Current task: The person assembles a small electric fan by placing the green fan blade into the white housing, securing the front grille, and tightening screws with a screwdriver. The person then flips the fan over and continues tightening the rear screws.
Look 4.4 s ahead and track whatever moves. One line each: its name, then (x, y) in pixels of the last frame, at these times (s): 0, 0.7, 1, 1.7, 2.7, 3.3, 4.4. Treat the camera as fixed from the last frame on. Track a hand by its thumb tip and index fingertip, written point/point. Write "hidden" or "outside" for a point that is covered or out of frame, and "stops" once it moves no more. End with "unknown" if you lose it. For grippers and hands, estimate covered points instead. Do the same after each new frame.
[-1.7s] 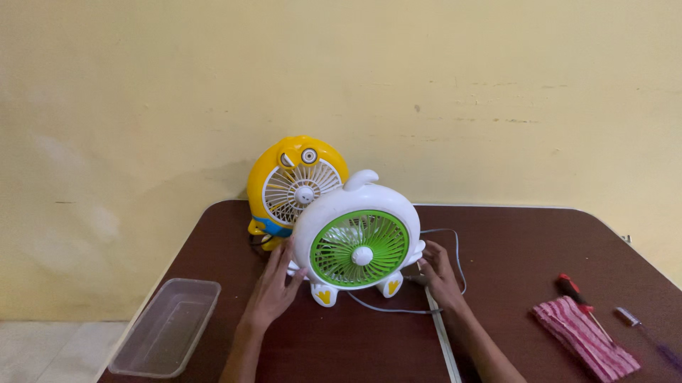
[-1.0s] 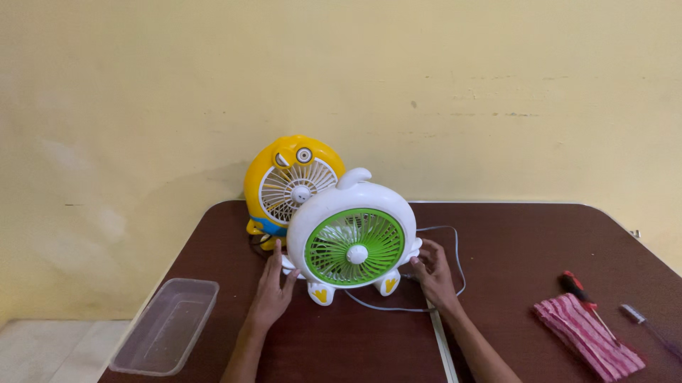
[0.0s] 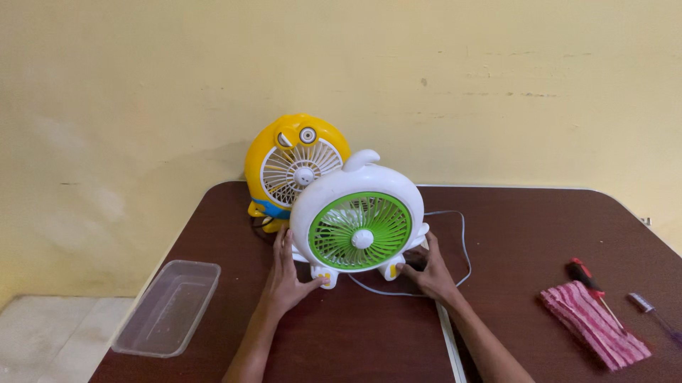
white and green desk fan: (358, 223) (365, 225) (365, 225) (370, 231) (377, 290) (396, 304) (408, 284)
left hand: (327, 283)/(285, 228) (328, 251)/(289, 202) (347, 215)/(329, 169) (356, 228)/(341, 184) (386, 358)/(385, 335) (408, 381)/(422, 342) (434, 372)/(437, 319)
right hand: (398, 265)/(420, 227) (421, 237)/(447, 204) (399, 203)/(429, 153) (390, 211)/(402, 177) (438, 324)/(451, 286) (467, 334)/(467, 315) (561, 279)/(592, 259)

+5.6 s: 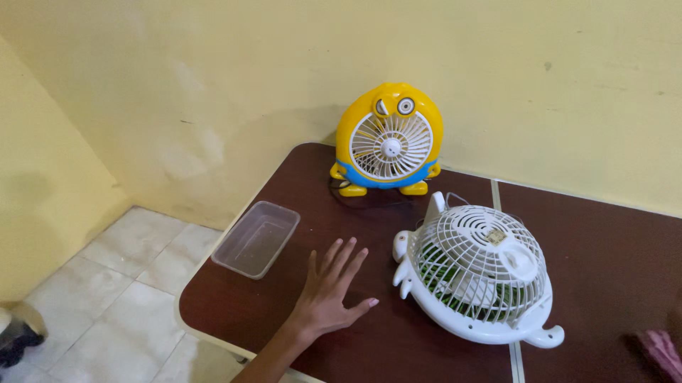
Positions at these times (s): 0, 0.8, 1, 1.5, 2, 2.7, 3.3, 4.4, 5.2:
white and green desk fan: (477, 271) (456, 255) (461, 249) (465, 249) (463, 244) (464, 236) stops
red and black screwdriver: hidden (629, 268) (624, 273) (608, 277) (597, 276) (602, 279) (572, 265) (574, 266) (578, 267)
left hand: (374, 303)/(363, 248) (488, 334)/(507, 288) (495, 325)/(514, 281) (494, 331)/(519, 294) (492, 319)/(513, 286) (489, 313)/(515, 291) (486, 311)/(501, 291) (479, 308)/(505, 291) (482, 309)/(507, 287)
right hand: (641, 250)/(663, 240) (635, 264)/outside (624, 273)/(681, 251) (611, 272)/(665, 254) (597, 274)/(651, 257) (602, 281)/(660, 268) (567, 267)/(595, 250) (573, 273)/(601, 250) (578, 268)/(602, 255)

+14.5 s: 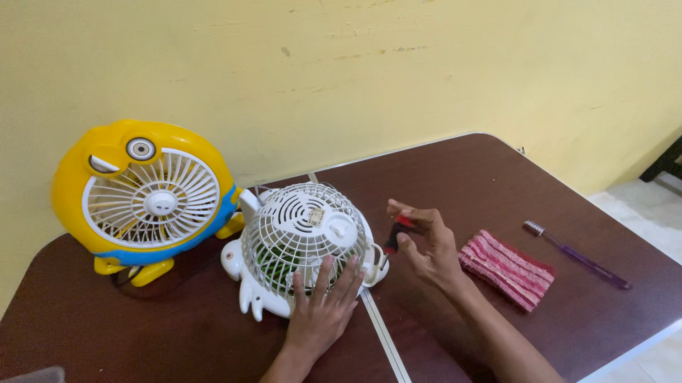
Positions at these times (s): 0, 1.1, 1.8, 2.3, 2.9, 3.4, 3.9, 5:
white and green desk fan: (305, 248) (306, 246) (305, 251) (305, 249) (306, 249) (306, 248) (308, 248) (323, 244)
red and black screwdriver: (393, 240) (395, 238) (396, 243) (398, 238) (394, 240) (393, 242) (397, 240) (399, 261)
left hand: (355, 308)/(362, 273) (355, 304)/(360, 273) (349, 298)/(337, 250) (348, 294)/(338, 251) (350, 295)/(340, 252) (350, 297)/(340, 253) (312, 289)/(310, 237) (349, 302)/(336, 246)
right hand: (397, 234)/(405, 216) (397, 229)/(407, 214) (389, 231)/(405, 216) (391, 226)/(409, 211) (396, 230)/(406, 213) (401, 230)/(405, 213) (406, 229)/(407, 204) (413, 253)/(422, 232)

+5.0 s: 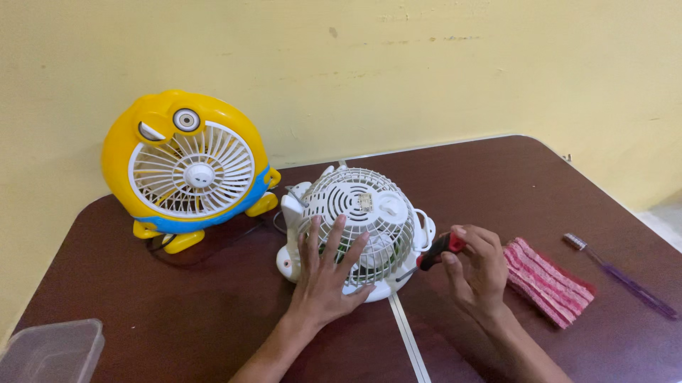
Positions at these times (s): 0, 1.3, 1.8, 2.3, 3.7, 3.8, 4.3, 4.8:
red and black screwdriver: (430, 256) (426, 247) (429, 247) (427, 245) (434, 243) (431, 242) (427, 242) (424, 236)
left hand: (373, 292)/(365, 235) (379, 296)/(379, 243) (379, 295)/(380, 242) (379, 295)/(379, 243) (381, 294)/(380, 243) (380, 297)/(379, 243) (378, 295)/(379, 243) (377, 293)/(379, 234)
right hand: (446, 251)/(458, 230) (432, 244)/(441, 223) (425, 248)/(442, 225) (423, 243)/(441, 221) (422, 244)/(452, 227) (422, 240)/(450, 225) (424, 238)/(447, 221) (430, 232)/(442, 214)

